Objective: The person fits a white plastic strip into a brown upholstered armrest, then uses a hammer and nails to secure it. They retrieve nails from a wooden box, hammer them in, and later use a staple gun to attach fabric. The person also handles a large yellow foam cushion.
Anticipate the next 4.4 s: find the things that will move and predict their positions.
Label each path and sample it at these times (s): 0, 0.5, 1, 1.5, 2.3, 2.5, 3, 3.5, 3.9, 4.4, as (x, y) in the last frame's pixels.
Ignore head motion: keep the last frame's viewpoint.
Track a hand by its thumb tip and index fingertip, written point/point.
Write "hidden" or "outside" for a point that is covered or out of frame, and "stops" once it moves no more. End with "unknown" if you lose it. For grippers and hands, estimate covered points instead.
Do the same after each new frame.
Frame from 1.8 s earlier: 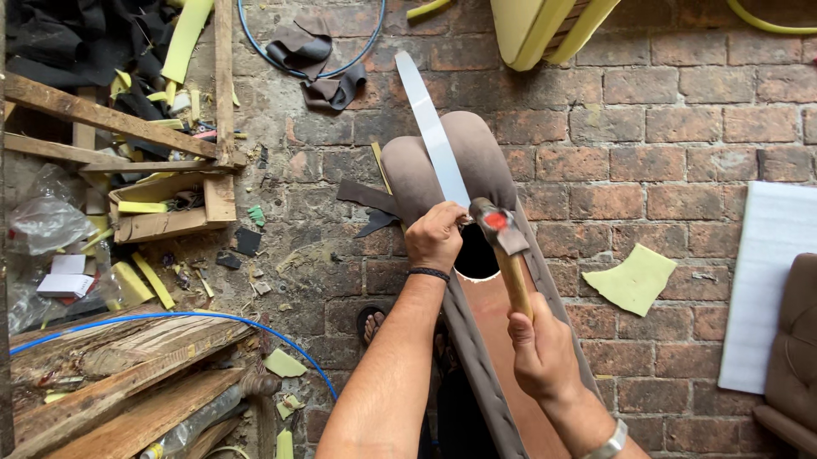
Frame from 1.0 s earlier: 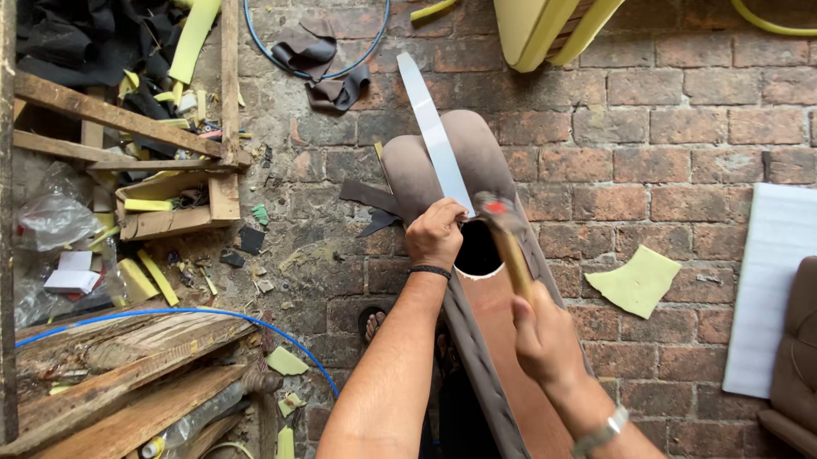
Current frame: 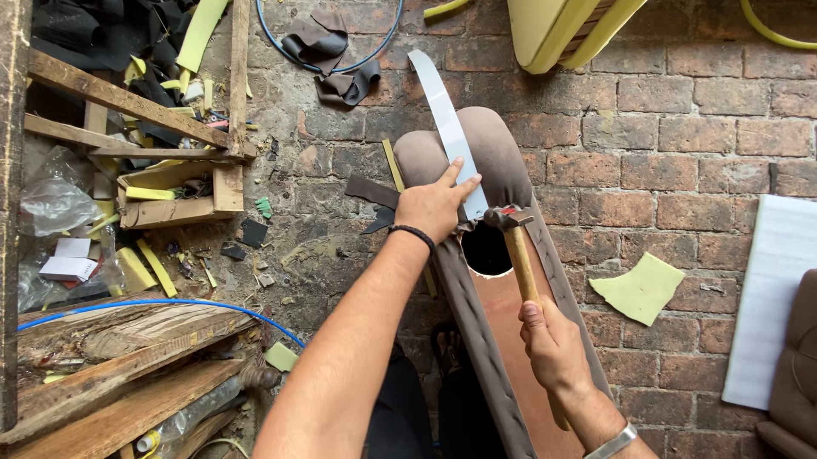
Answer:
wooden-handled hammer: (526, 283) (525, 281) (545, 283) (543, 260) (525, 257) (521, 256) (503, 260) (474, 247) (251, 19) outside
white plastic strip: (451, 131) (449, 132) (446, 133) (450, 130) (448, 125) (448, 126) (450, 120) (430, 93) stops
left hand: (446, 204)/(477, 181) (455, 201)/(478, 177) (454, 199)/(480, 177) (455, 199)/(482, 179) (451, 195)/(481, 174) (454, 196)/(482, 175) (453, 194)/(480, 170) (331, 271)/(339, 245) (31, 65)/(46, 58) outside
right hand: (530, 301)/(527, 324) (529, 302)/(525, 323) (539, 299)/(535, 303) (542, 284)/(535, 305) (529, 276)/(526, 298) (526, 278)/(527, 302) (508, 278)/(511, 301) (457, 257)/(481, 286) (239, 62)/(285, 80) outside

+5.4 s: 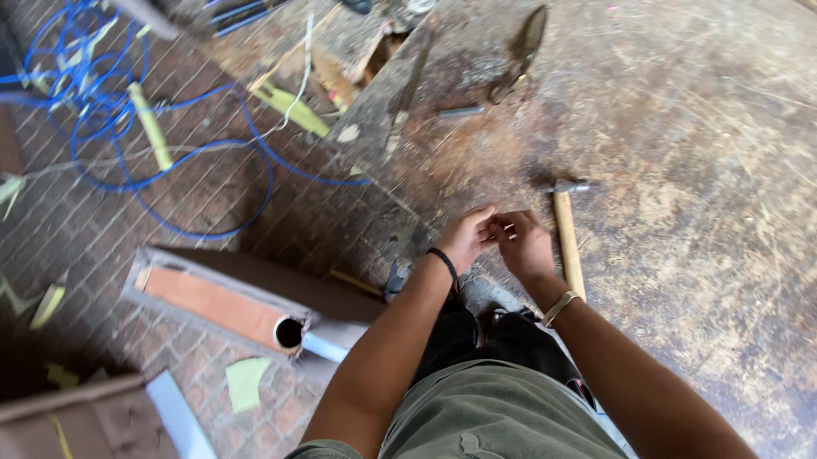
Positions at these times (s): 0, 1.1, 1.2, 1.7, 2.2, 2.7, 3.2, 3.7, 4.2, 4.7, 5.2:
white plastic strip: (325, 348) (358, 371) (361, 366) (356, 358) (381, 366) (311, 331) (278, 302) (154, 296) (102, 296) (175, 302) (175, 300)
brown upholstered armrest: (255, 312) (255, 312) (255, 312) (255, 317) (261, 316) (260, 322) (286, 301) (214, 290) (169, 294) (164, 308) (154, 301)
left hand: (492, 203)/(502, 203) (371, 362)/(375, 355) (377, 390)/(373, 374) (332, 342)/(315, 337) (337, 334)/(328, 340) (246, 279)/(256, 292) (180, 262)/(193, 284) (83, 287)/(75, 285) (55, 293)/(68, 292) (99, 295)/(59, 298) (97, 293)/(52, 292)
right hand: (491, 220)/(494, 213) (460, 219)/(466, 214) (418, 272)/(417, 266) (374, 381)/(381, 373) (370, 400)/(379, 394) (347, 367)/(362, 342) (267, 307)/(288, 303) (131, 297)/(174, 300) (82, 299)/(118, 296) (128, 274)/(129, 259) (248, 262)/(271, 285)

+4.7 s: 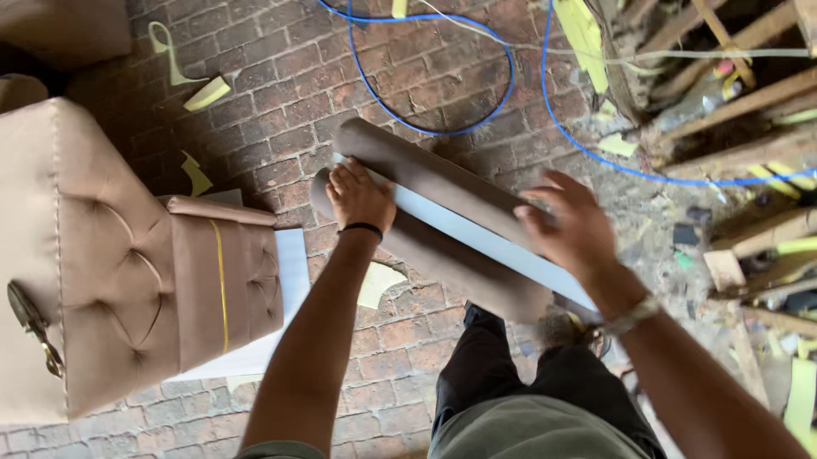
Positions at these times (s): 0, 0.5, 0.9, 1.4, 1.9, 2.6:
white plastic strip: (466, 233) (470, 232) (466, 242) (441, 222) (443, 222) (433, 220)
brown upholstered armrest: (440, 227) (465, 225) (462, 232) (490, 237) (498, 246) (499, 244)
left hand: (393, 179)/(350, 156) (391, 175)/(349, 147) (382, 183)/(342, 155) (548, 281)/(496, 208) (531, 273)/(487, 204) (523, 271)/(486, 204)
right hand: (522, 213)/(529, 195) (583, 244)/(579, 276) (575, 248)/(563, 272) (566, 239)/(544, 261) (575, 246)/(555, 262) (560, 244)/(546, 270)

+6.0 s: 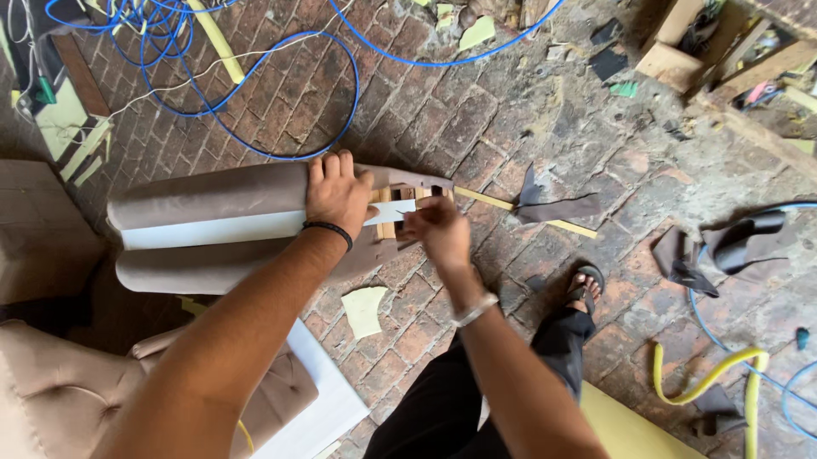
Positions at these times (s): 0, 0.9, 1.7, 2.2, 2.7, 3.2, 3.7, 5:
white plastic strip: (268, 226) (261, 227) (257, 231) (250, 234) (249, 241) (252, 239) (263, 238) (249, 242)
brown upholstered armrest: (281, 227) (273, 228) (272, 230) (269, 231) (267, 236) stops
left hand: (374, 211)/(362, 180) (377, 214)/(370, 205) (376, 218)/(366, 207) (371, 214)/(365, 210) (372, 206)/(380, 196) (375, 208)/(375, 217) (377, 204)/(374, 202) (373, 218)/(379, 224)
right hand: (421, 208)/(428, 208) (402, 209)/(395, 196) (392, 216)/(397, 206) (389, 173)/(398, 180) (386, 179)/(394, 181) (383, 173)/(388, 178) (382, 175)/(389, 179) (383, 181)/(388, 183)

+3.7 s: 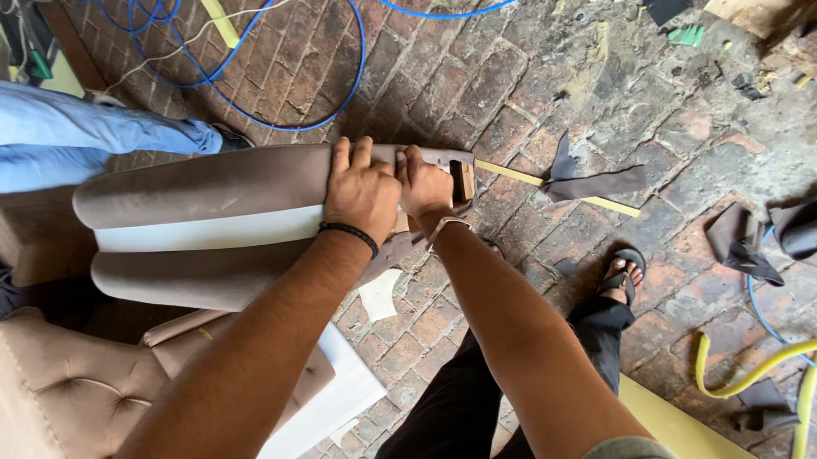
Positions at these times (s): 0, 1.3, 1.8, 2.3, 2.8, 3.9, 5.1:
white plastic strip: (255, 228) (239, 233) (243, 233) (229, 236) (227, 231) (240, 215) (246, 215)
left hand: (389, 184)/(386, 181) (385, 201)/(392, 207) (380, 202)/(385, 207) (383, 199)/(381, 205) (380, 199)/(383, 204) (386, 192)/(379, 193) (386, 192)/(379, 197)
right hand: (395, 146)/(403, 152) (395, 154)/(402, 155) (395, 155)/(399, 157) (540, 145)/(562, 134) unknown

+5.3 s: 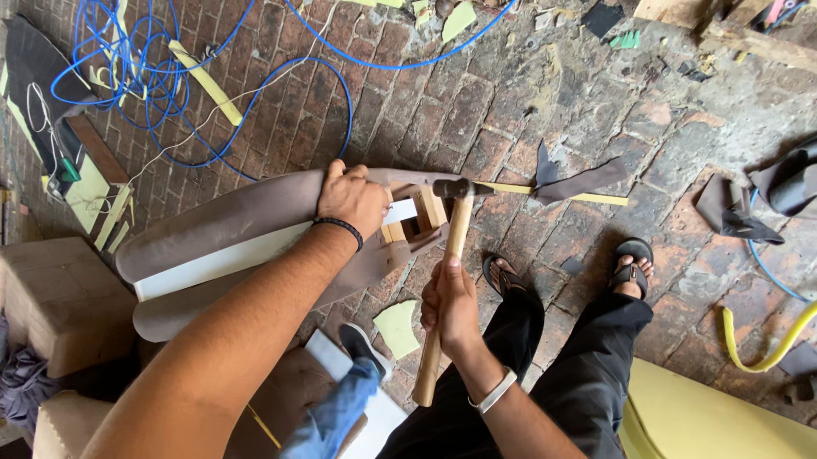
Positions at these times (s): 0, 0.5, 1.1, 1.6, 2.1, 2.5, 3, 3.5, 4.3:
wooden-handled hammer: (448, 278) (450, 277) (433, 287) (428, 291) (420, 289) (446, 276) (431, 294) (416, 300) (405, 301)
white plastic strip: (266, 246) (266, 249) (265, 252) (266, 249) (243, 254) (245, 253) (243, 255) (240, 255) (235, 252)
brown upholstered armrest: (281, 246) (279, 249) (280, 251) (280, 250) (273, 249) (267, 250) (263, 252) (256, 252) (253, 248)
left hand: (382, 210)/(378, 213) (379, 211)/(374, 215) (376, 210)/(373, 211) (375, 205)/(377, 206) (352, 209)/(323, 165) (350, 208)/(323, 165) (349, 208)/(324, 167) (347, 206)/(324, 169) (347, 204)/(327, 174)
right hand: (450, 255)/(433, 282) (450, 261)/(435, 286) (432, 259)/(424, 289) (427, 264)/(419, 295) (429, 263)/(421, 287) (437, 265)/(428, 283) (428, 278)/(421, 299) (421, 265)/(409, 296) (408, 268)/(407, 292)

